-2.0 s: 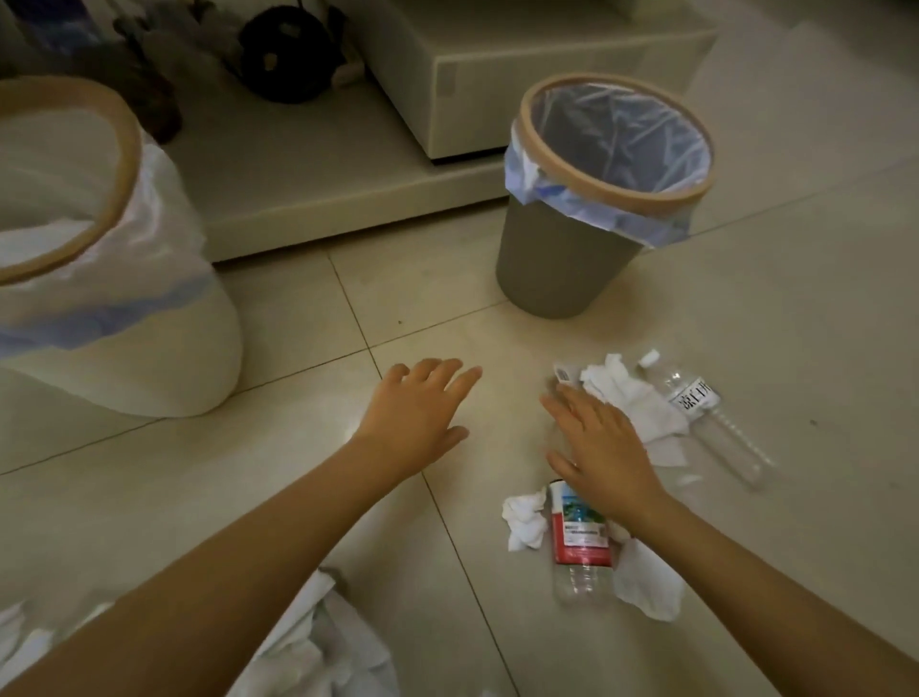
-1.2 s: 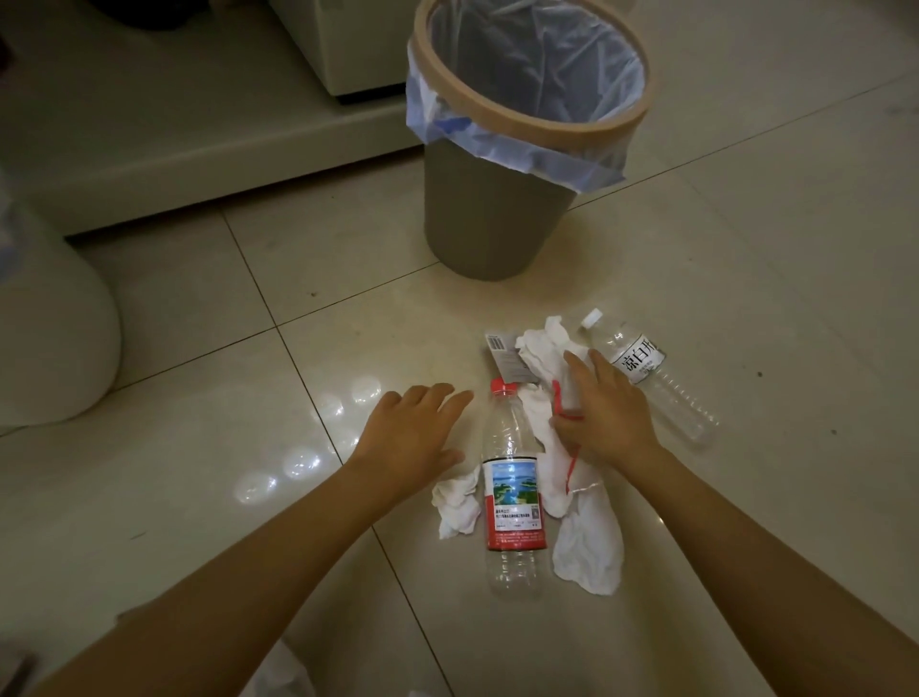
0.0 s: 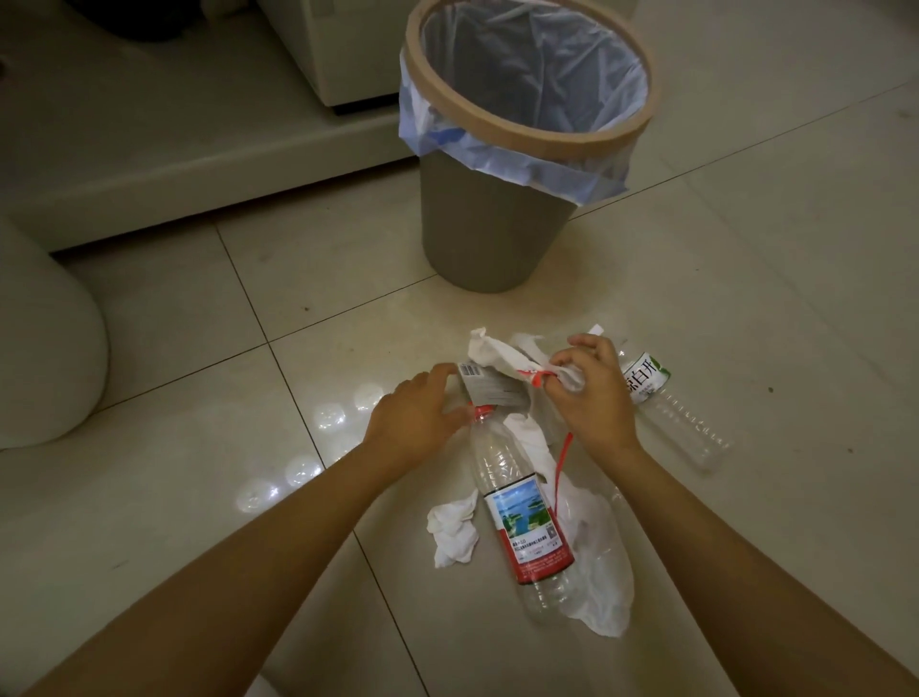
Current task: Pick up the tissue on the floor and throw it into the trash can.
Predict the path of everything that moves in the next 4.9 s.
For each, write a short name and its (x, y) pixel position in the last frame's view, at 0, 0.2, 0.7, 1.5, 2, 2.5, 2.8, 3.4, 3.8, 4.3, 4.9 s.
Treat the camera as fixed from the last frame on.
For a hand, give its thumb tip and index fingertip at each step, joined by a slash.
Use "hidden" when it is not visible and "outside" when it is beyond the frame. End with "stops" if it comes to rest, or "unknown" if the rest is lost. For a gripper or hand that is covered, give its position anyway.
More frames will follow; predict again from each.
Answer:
bunch of crumpled white tissues: (514, 359) (511, 362) (482, 354) (434, 371) (391, 368) (388, 388) (377, 396) (341, 412) (256, 425) outside hidden
red plastic strip: (561, 453) (563, 464) (557, 476) (475, 430) (457, 436) (443, 450) (448, 468) (450, 469) (448, 451) (398, 462) (398, 462)
clear plastic wrapper: (491, 387) (491, 388) (492, 393) (493, 403) (498, 392) (488, 381) (480, 370) (459, 383) (423, 371) (176, 329) outside
left hand: (474, 400)/(457, 360) (491, 372)/(473, 344) (458, 367)/(461, 341) (429, 383)/(390, 323) (386, 378)/(360, 317) (380, 380)/(348, 320) (368, 383)/(348, 341) (342, 397)/(322, 342) (261, 412)/(243, 346) outside unknown
right hand: (539, 377)/(548, 367) (530, 394)/(540, 389) (508, 404)/(512, 383) (450, 445)/(479, 359) (523, 437)/(556, 376) (488, 439)/(512, 356) (494, 436)/(478, 369) (485, 409)/(476, 394) (473, 385)/(450, 379) (210, 326)/(161, 296) unknown

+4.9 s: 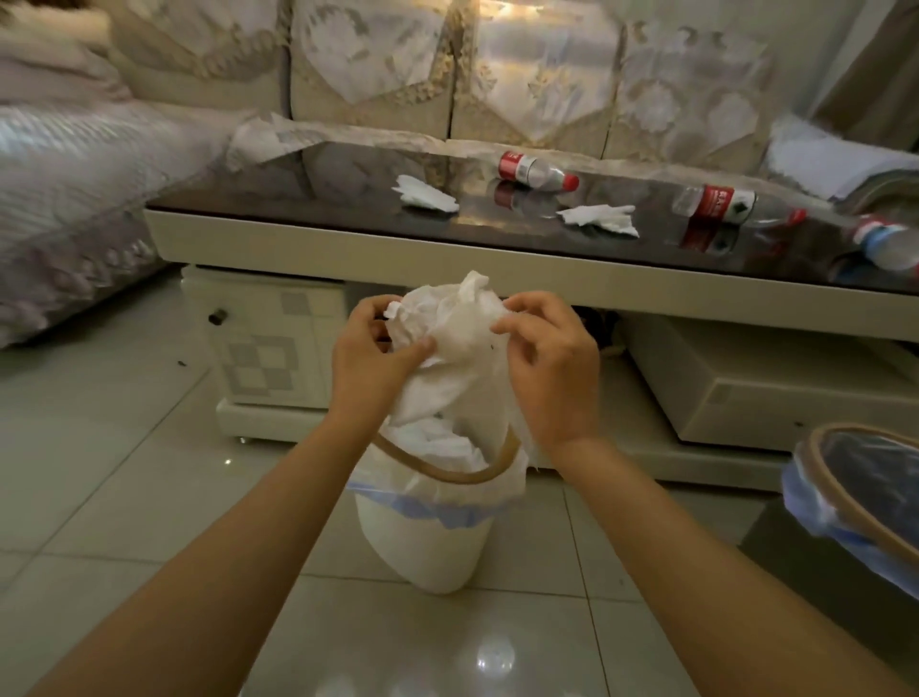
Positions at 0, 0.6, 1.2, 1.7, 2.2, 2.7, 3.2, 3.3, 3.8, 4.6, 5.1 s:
bunch of crumpled white tissues: (448, 338) (428, 429) hidden hidden hidden hidden hidden hidden hidden hidden hidden
white tissues with clear plastic tray: hidden hidden outside outside outside outside (440, 503) (458, 457) (441, 426) (444, 444) hidden
left hand: (438, 341)/(406, 305) (424, 408)/(425, 373) (302, 685)/(312, 616) outside/(222, 692) outside (274, 686)/(301, 654) (402, 469)/(423, 437) (425, 432)/(444, 396) (432, 381)/(451, 335) (483, 543)/(500, 515) outside/(586, 680)
right hand: (520, 330)/(502, 327) (431, 426)/(435, 382) outside/(350, 641) outside outside outside (474, 563)/(474, 516) (481, 514)/(484, 471) (485, 442)/(469, 417) (547, 590)/(536, 536) outside

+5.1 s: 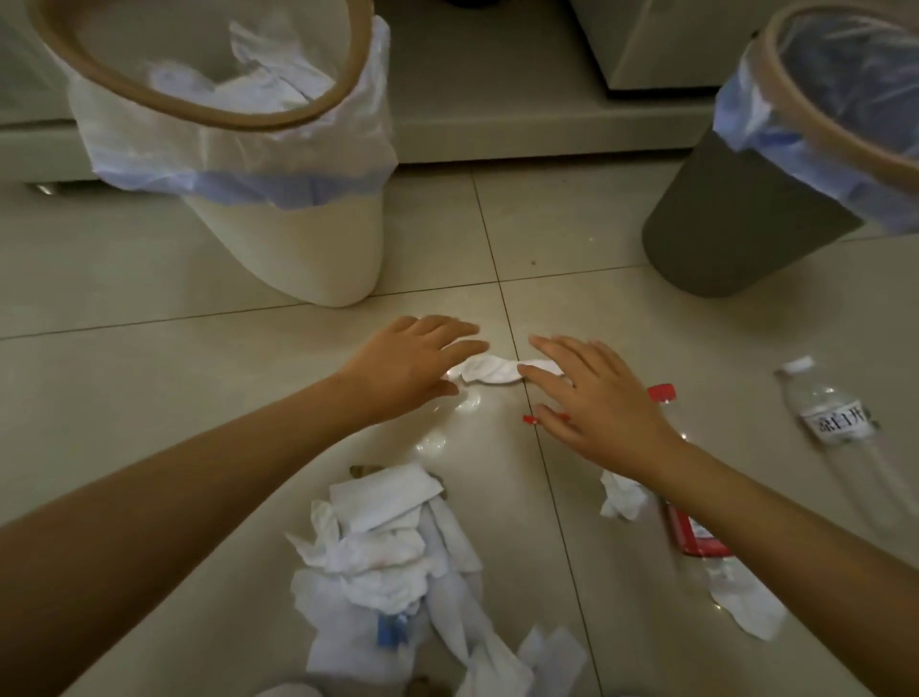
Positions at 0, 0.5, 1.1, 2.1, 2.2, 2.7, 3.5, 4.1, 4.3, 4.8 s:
twisted white tissue: (500, 371) (504, 369) (391, 482) (406, 465) (411, 463) (435, 463) (461, 425) hidden hidden hidden
pile of white tissues with blue scrap: (385, 560) (385, 560) (385, 560) (401, 577) (404, 571) (421, 571) (425, 551) (398, 530) (398, 529) (381, 476)
left hand: (454, 389)/(484, 337) (459, 412)/(487, 366) (364, 519)/(370, 448) (414, 527)/(392, 467) (400, 487)/(393, 489) (421, 536)/(399, 469) (388, 471)/(386, 457) (346, 439)/(329, 444) (349, 442)/(335, 444) (316, 405)/(307, 388)
right hand: (539, 409)/(529, 370) (524, 416)/(507, 380) (423, 527)/(412, 480) (439, 581)/(433, 472) (440, 582)/(438, 472) (453, 594)/(453, 475) (461, 551)/(469, 447) (442, 632)/(411, 545) (443, 586)/(409, 553) (443, 514)/(422, 495)

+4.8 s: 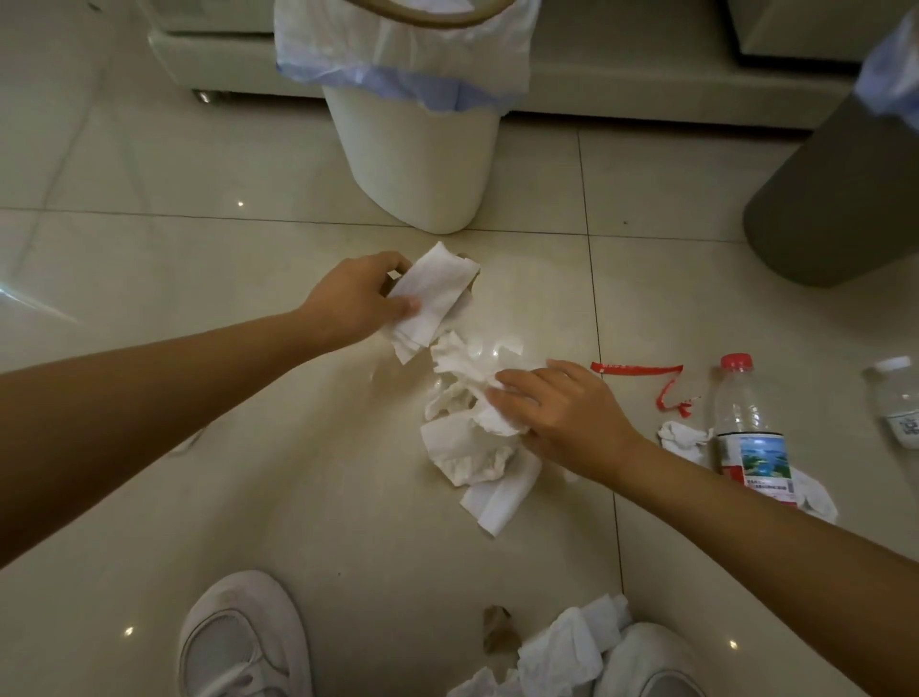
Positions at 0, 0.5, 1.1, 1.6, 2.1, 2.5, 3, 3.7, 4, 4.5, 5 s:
pile of white tissues with blue scrap: (462, 374) (441, 218) outside outside outside stops
triangular white tissue: (203, 387) (203, 387) (203, 387) (203, 387) (203, 387) (203, 387) (206, 409) (399, 398) (416, 409) (465, 316) (470, 329)
folded white tissue: hidden hidden (495, 285) (495, 285) (495, 285) (495, 285) (495, 285) (495, 285) (495, 285) (509, 282) (504, 314)
left hand: (421, 298)/(415, 282) (393, 156)/(392, 127) outside outside (310, 19)/outside (287, 274)/(277, 207) (231, 423)/(252, 351) (428, 365)/(434, 341) (443, 403)/(480, 351) (490, 300)/(509, 276) (494, 317)/(523, 302)
right hand: (514, 414)/(499, 393) (498, 278)/(498, 238) outside outside outside (350, 256)/(338, 236) (384, 382)/(359, 352) (482, 433)/(466, 351) (504, 419)/(495, 342) (522, 412)/(527, 341) (516, 461)/(523, 388)

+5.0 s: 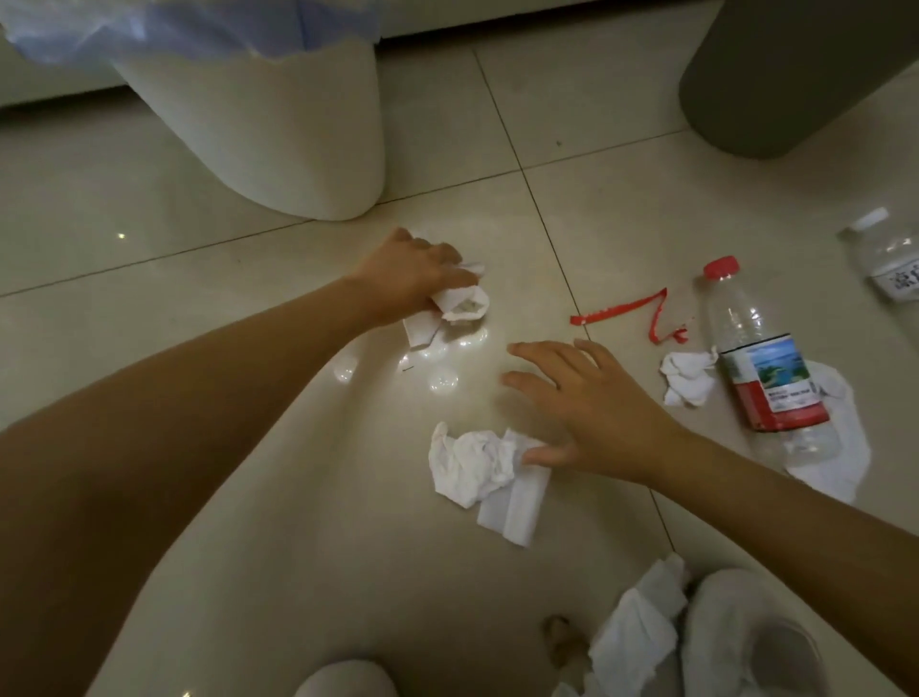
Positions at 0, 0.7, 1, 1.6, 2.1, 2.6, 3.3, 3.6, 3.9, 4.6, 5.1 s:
red plastic strip: (639, 306) (639, 306) (639, 306) (639, 306) (639, 306) (648, 305) (512, 252) (411, 46) outside outside hidden
small crumpled tissue: (689, 377) (689, 377) (689, 377) (665, 358) (645, 344) (613, 340) (534, 284) (451, 92) hidden hidden hidden
triangular white tissue: (424, 325) (430, 371) (465, 366) (502, 382) (481, 379) (477, 371) (428, 311) (313, 129) outside outside outside
folded white tissue: (457, 292) (464, 344) (493, 340) (534, 353) (514, 350) (506, 343) (457, 286) (340, 88) outside outside hidden
crumpled tissue with folded sheet: (488, 477) (495, 492) (586, 437) (634, 399) (603, 344) (592, 352) (511, 301) (417, 112) outside outside hidden
left hand: (447, 300)/(473, 272) (448, 332)/(488, 314) (471, 332)/(513, 310) (503, 342)/(549, 318) (472, 342)/(519, 315) (467, 334)/(511, 311) (392, 313)/(445, 272) (244, 146)/(306, 63) outside outside outside
right hand: (525, 461)/(507, 375) (516, 478)/(475, 469) (618, 443)/(598, 414) (652, 400)/(643, 363) (629, 343)/(617, 302) (585, 387)/(581, 307) (570, 311)/(523, 292) (479, 101)/(415, 78) outside outside outside

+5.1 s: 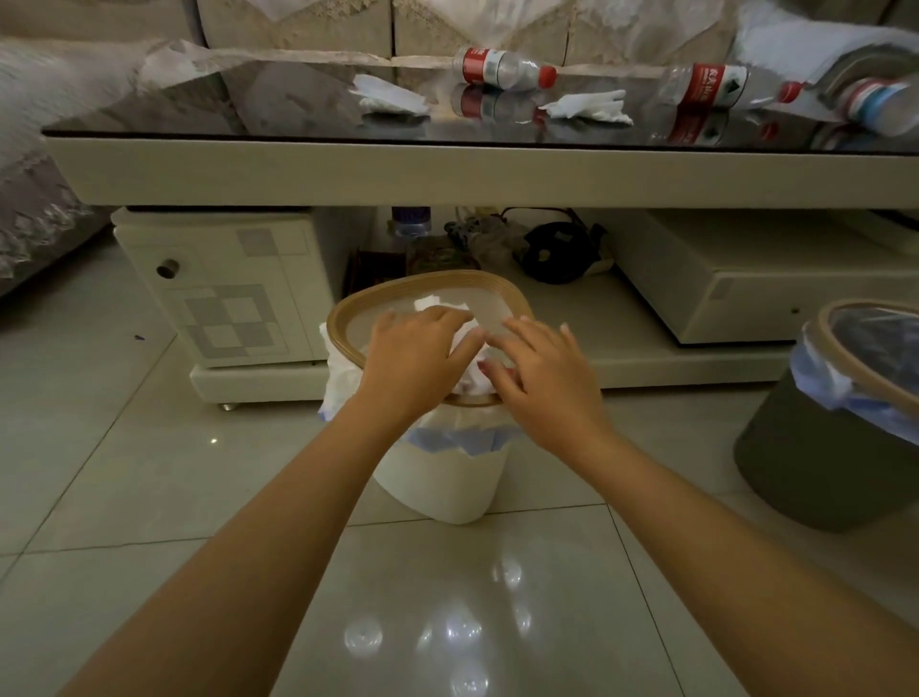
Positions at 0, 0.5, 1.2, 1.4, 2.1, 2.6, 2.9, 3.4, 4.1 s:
left hand: (479, 327)/(472, 309) (609, 558)/(609, 480) outside outside outside outside outside outside outside
right hand: (491, 355)/(488, 335) (649, 563)/(663, 496) outside outside outside outside outside outside outside

